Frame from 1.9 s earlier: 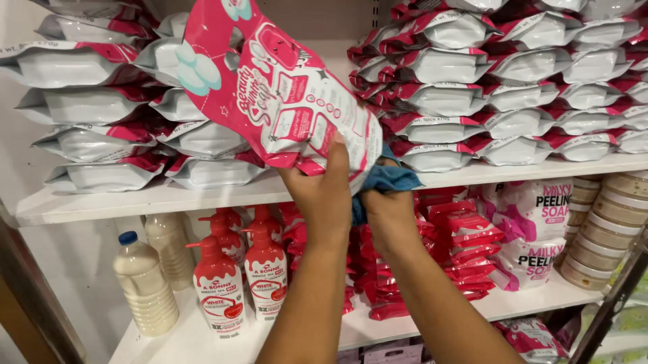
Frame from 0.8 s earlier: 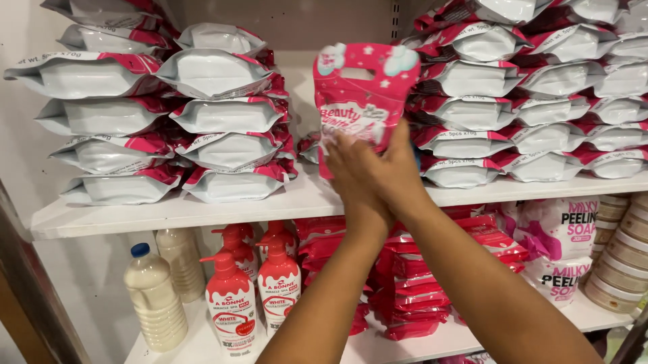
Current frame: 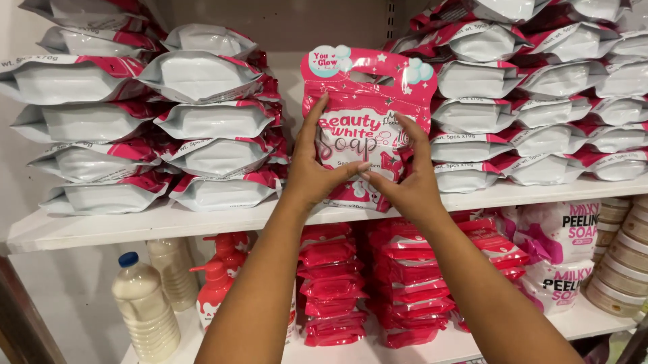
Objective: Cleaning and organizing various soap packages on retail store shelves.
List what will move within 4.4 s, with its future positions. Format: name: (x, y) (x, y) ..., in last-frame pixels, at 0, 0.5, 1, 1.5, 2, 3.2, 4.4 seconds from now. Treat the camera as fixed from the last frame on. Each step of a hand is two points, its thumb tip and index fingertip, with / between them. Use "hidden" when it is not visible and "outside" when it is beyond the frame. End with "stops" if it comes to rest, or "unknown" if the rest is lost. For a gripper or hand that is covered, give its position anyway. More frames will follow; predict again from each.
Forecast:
pink and white soap pouch: (364, 131) (367, 170) (368, 171) (364, 172) (369, 165) outside (222, 14)
left hand: (366, 169)/(326, 95) (365, 155)/(324, 141) (371, 166)/(319, 132) (365, 164)/(315, 131) (363, 192)/(307, 132) (217, 19)/outside (228, 48)/(203, 26)
right hand: (365, 176)/(398, 118) (372, 177)/(408, 132) (380, 170)/(395, 144) (376, 177)/(405, 157) (375, 171)/(401, 138) outside (244, 24)/(265, 18)

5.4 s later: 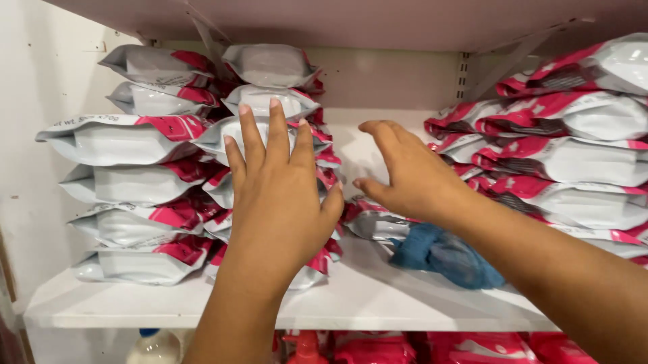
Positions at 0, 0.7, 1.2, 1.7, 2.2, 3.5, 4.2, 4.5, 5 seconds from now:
blue cleaning cloth: (443, 256) (449, 237) (410, 238) (422, 234) (441, 219) (412, 286) (401, 296) (431, 298) (456, 319)
pink and white soap pouch: (379, 221) (379, 221) (378, 210) (371, 210) (371, 194) (373, 217) (380, 225) (374, 229) (374, 241)
left hand: (335, 188)/(301, 125) (429, 251)/(415, 200) (384, 229)/(365, 210) (391, 204)/(372, 212) (402, 219)/(355, 183) (388, 243)/(342, 207) (382, 236)/(351, 201) (396, 260)/(350, 207) (427, 352)/(396, 262)
right hand: (359, 182)/(365, 125) (437, 263)/(439, 204) (435, 254)/(438, 228) (452, 250)/(463, 224) (469, 243)/(481, 216) (399, 291)/(438, 239) (405, 322)/(416, 268) (450, 261)/(452, 220) (456, 326)/(464, 258)

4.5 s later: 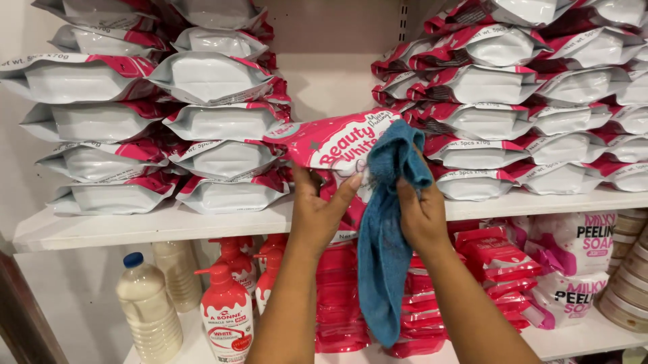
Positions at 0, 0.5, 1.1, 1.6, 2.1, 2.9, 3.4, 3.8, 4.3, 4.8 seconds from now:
blue cleaning cloth: (389, 212) (398, 211) (398, 181) (377, 193) (419, 179) (404, 225) (448, 206) (419, 226) (472, 215) (405, 226)
pink and white soap pouch: (342, 162) (343, 171) (350, 156) (355, 157) (349, 158) (347, 185) (395, 157) (389, 169) (364, 189) (369, 180)
left hand: (357, 178)/(320, 140) (379, 239)/(356, 177) (378, 209)/(357, 159) (379, 212)/(366, 157) (358, 187)/(333, 144) (328, 170)/(246, 127) (379, 169)/(339, 133) (396, 188)/(336, 157) (324, 216)/(330, 185) (348, 230)/(360, 204)
right hand: (402, 180)/(404, 148) (395, 212)/(399, 160) (399, 167)/(376, 113) (374, 169)/(364, 119) (410, 141)/(410, 123) (404, 207)/(398, 176) (422, 226)/(439, 186) (403, 252)/(415, 208) (468, 179)/(458, 161) (415, 269)/(393, 221)

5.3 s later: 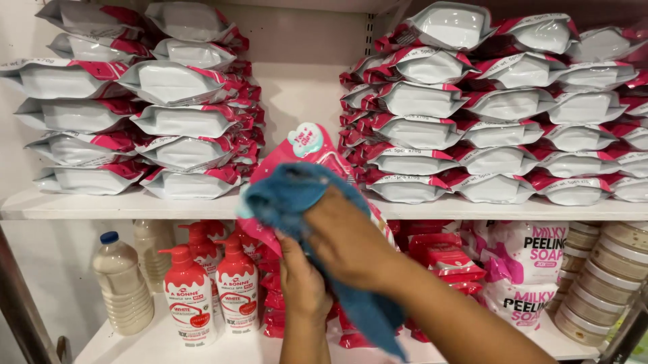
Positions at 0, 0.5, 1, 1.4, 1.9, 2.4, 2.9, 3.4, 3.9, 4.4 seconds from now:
blue cleaning cloth: (309, 212) (328, 210) (389, 248) (408, 242) (426, 214) (405, 216) (386, 241) (390, 207) (345, 251) (341, 182)
pink and white soap pouch: (309, 187) (303, 200) (315, 203) (310, 201) (320, 202) (295, 196) (284, 195) (304, 203) (250, 203) (235, 203)
left hand: (279, 233)/(305, 205) (296, 233)/(327, 216) (264, 236)/(290, 208) (255, 229)/(275, 201) (353, 219)/(336, 201) (335, 208)/(317, 187) (317, 200)/(304, 186) (329, 216)/(306, 199) (277, 205)/(247, 194) (262, 214)/(227, 203)
right hand: (308, 236)/(286, 197) (330, 215)/(327, 171) (386, 202)/(377, 181) (402, 222)/(390, 207) (424, 200)/(399, 192) (389, 206)/(392, 181) (379, 242)/(377, 220) (374, 197)/(370, 182) (339, 220)/(327, 202) (309, 182)/(314, 168)

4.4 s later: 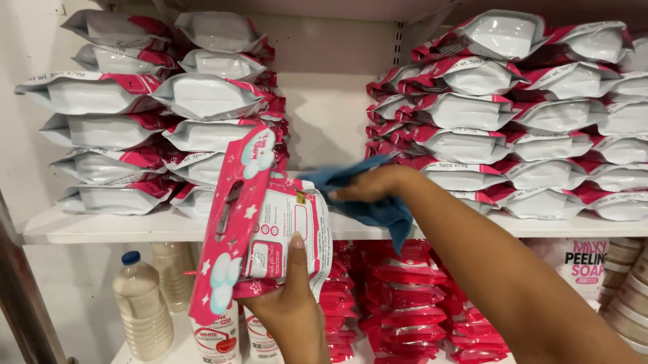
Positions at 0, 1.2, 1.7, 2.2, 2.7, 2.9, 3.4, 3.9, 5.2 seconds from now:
pink and white soap pouch: (265, 227) (503, 205) (511, 209) (397, 203) (289, 133) (244, 72) (198, 40) (216, 61) (190, 53)
left hand: (297, 240)/(256, 227) (494, 247)/(480, 163) (506, 264)/(437, 186) (390, 205)/(349, 177) (283, 136)/(215, 96) (227, 59)/(152, 13) (177, 40)/(156, 24) (189, 65)/(168, 48) (366, 142)/(369, 119)
right hand: (333, 198)/(336, 182) (520, 262)/(506, 210) (568, 232)/(515, 222) (453, 283)/(492, 175) (320, 208)/(350, 118) (283, 140)/(310, 59) (238, 34)/(257, 39) (243, 64)/(264, 61) (404, 115)/(409, 88)

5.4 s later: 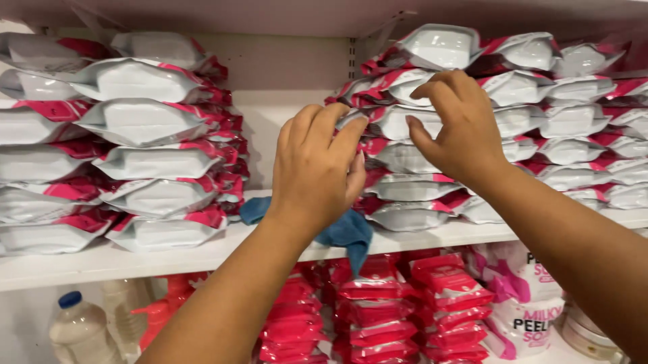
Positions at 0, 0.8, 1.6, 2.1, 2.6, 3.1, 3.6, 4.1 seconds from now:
blue cleaning cloth: (334, 231) (334, 231) (334, 231) (334, 231) (334, 231) (334, 231) (334, 231) (301, 205)
pink and white soap pouch: (435, 48) (435, 48) (435, 43) (432, 48) (427, 55) (421, 131) (331, 194) (206, 258)
left hand: (356, 156)/(362, 121) (427, 141)/(407, 102) (421, 55)/(385, 53) (422, 61)/(375, 36) (425, 89)/(383, 33) (453, 184)/(323, 104) (305, 221)/(254, 186) (212, 306)/(125, 266)
right hand: (411, 120)/(417, 97) (459, 80)/(492, 54) (445, 57)/(471, 51) (442, 65)/(475, 55) (441, 92)/(476, 71) (444, 179)/(491, 140) (399, 224)/(437, 161) (284, 231)/(278, 201)

